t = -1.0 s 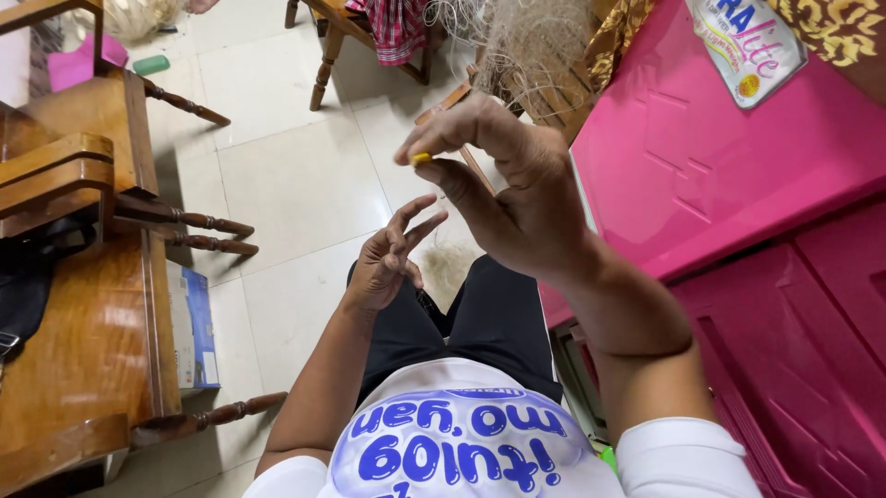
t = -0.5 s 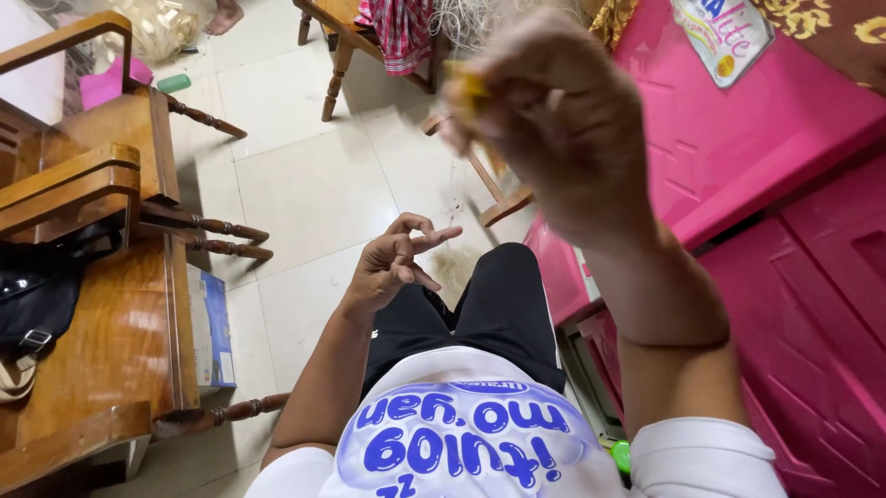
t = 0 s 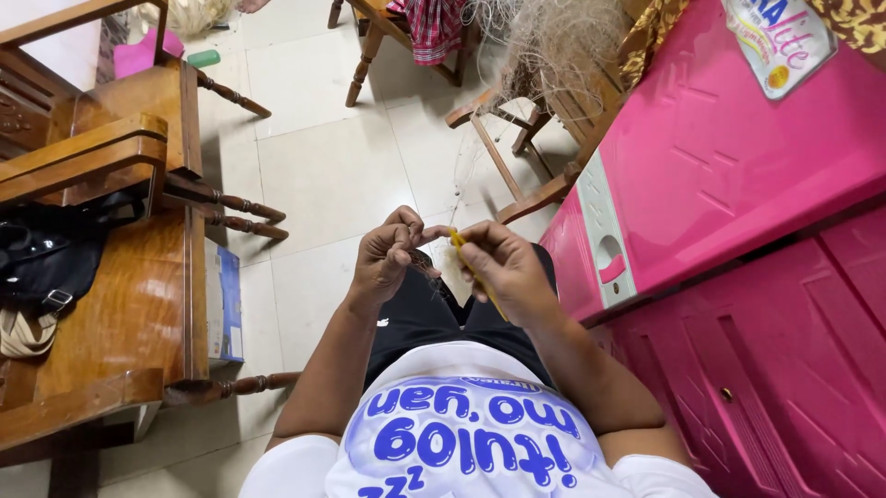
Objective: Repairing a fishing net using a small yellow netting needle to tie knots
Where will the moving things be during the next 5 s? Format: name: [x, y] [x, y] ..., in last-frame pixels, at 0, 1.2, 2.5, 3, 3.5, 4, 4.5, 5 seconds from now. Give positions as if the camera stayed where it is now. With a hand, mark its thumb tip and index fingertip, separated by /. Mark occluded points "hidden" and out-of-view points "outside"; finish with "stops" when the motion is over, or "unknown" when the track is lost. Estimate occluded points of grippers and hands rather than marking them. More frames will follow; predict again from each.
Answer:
yellow netting needle: [476, 274] [416, 213] [229, 377] [386, 58] [528, 34] [695, 113] [655, 162] [537, 253]
translucent fishing net: [443, 263] [444, 257] [467, 208] [455, 250] [461, 253] [461, 253] [473, 251] [458, 256]
left hand: [403, 249]/[394, 263] [400, 213]/[427, 214] [391, 199]/[416, 210] [388, 206]/[409, 222] [392, 218]/[408, 232] [425, 210]/[440, 213] [459, 218]/[469, 225] [457, 208]/[462, 221]
right hand: [465, 248]/[459, 239] [429, 208]/[417, 204] [299, 315]/[250, 345] [381, 23]/[397, 7] outside [745, 91]/[790, 70] [644, 158]/[619, 151] [567, 220]/[522, 233]

